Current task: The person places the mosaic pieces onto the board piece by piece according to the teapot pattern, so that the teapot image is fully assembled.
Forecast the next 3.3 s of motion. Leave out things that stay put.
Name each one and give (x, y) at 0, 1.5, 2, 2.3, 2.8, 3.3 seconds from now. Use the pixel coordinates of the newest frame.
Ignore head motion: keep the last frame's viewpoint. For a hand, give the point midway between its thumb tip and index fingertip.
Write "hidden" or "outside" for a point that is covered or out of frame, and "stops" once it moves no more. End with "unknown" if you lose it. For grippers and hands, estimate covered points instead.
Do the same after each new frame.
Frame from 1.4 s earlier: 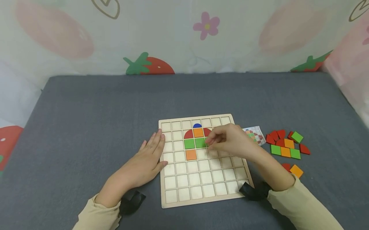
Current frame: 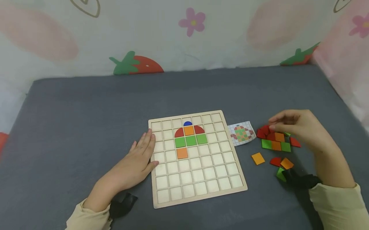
right hand: (261, 124) (278, 127) (277, 128) stops

